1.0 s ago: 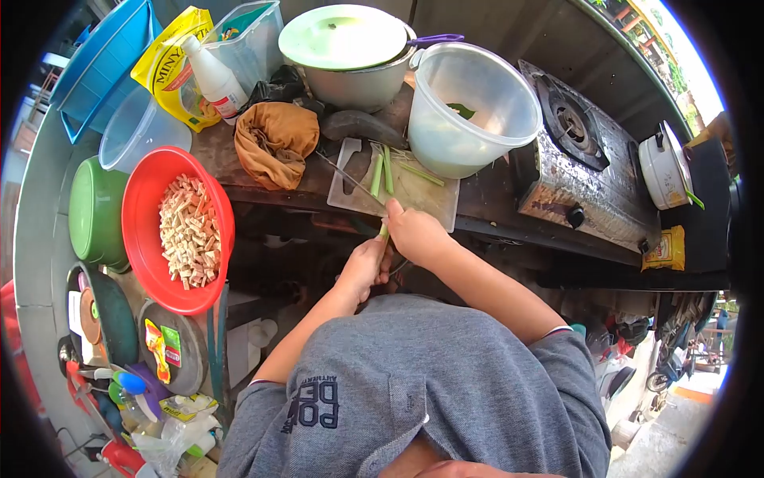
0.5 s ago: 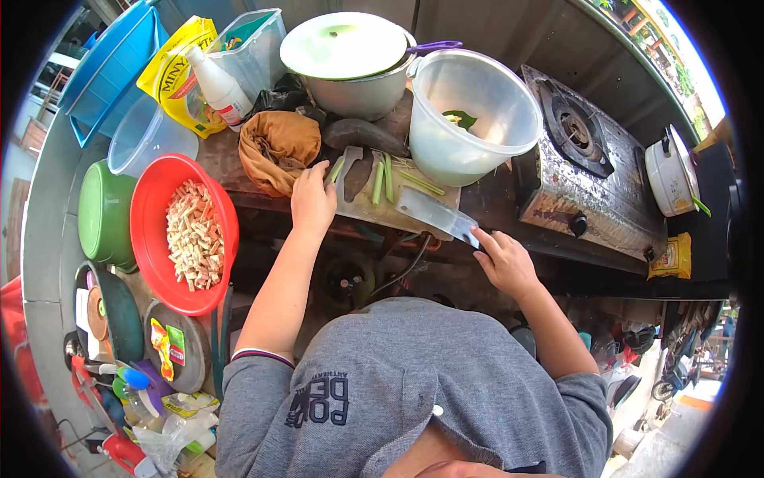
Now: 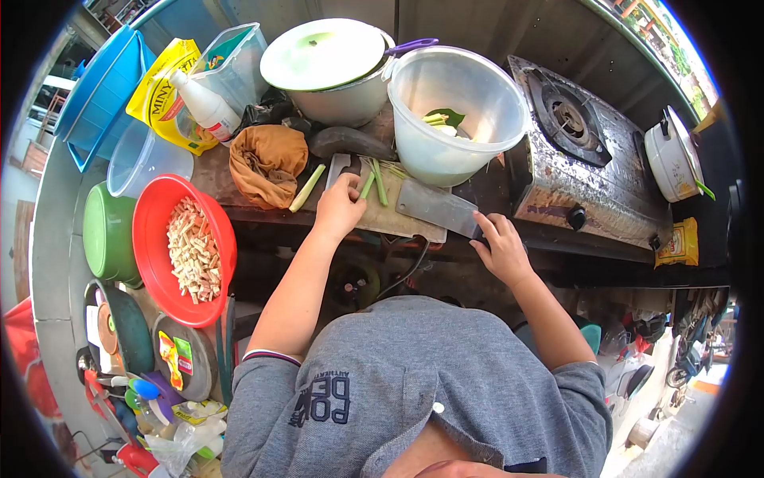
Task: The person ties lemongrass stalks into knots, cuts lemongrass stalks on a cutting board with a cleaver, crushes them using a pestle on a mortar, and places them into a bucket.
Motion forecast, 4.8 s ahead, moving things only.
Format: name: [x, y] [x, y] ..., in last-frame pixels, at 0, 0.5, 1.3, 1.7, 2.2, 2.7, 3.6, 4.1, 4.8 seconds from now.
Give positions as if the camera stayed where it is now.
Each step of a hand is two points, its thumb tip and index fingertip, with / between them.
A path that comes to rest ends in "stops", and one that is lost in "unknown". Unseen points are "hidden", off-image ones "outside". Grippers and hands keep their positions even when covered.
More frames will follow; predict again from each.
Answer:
dark stone pestle: [350, 142] [350, 142] [287, 153] [176, 356] [164, 372] [182, 354] [176, 345] [366, 278] [429, 253]
green lemongrass stalk: [366, 185] [349, 213] [192, 364] [197, 362] [193, 368] [194, 369] [193, 360] [240, 191] hidden
left hand: [363, 202]/[357, 184] [350, 218]/[348, 209] [190, 366]/[187, 369] [199, 371]/[198, 370] [198, 378]/[199, 379] [198, 378]/[199, 379] [198, 372]/[194, 373] [222, 230]/[216, 219] [383, 181]/[366, 162]
right hand: [476, 243]/[478, 214] [390, 205]/[388, 170] [297, 165]/[289, 131] [185, 359]/[166, 343] [173, 377]/[150, 362] [188, 356]/[172, 345] [188, 361]/[170, 332] [375, 301]/[370, 255] [442, 273]/[437, 230]

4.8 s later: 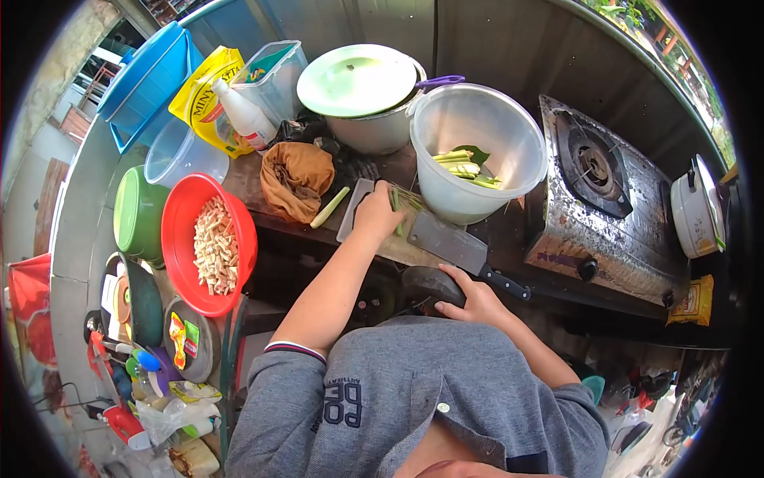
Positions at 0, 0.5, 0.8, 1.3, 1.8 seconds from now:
dark stone pestle: [432, 287] [352, 310] [265, 341] [173, 354] [160, 345]
thin green lemongrass stalk: [395, 206] [270, 270] [172, 340] [199, 357] [196, 348]
left hand: [401, 211]/[388, 190] [263, 264]/[260, 250] [168, 345]/[163, 341] [201, 363]/[199, 367] [200, 364]/[198, 366]
right hand: [440, 308]/[443, 266] [364, 331]/[358, 287] [280, 356]/[261, 320] [185, 362]/[165, 341] [168, 349]/[152, 331]

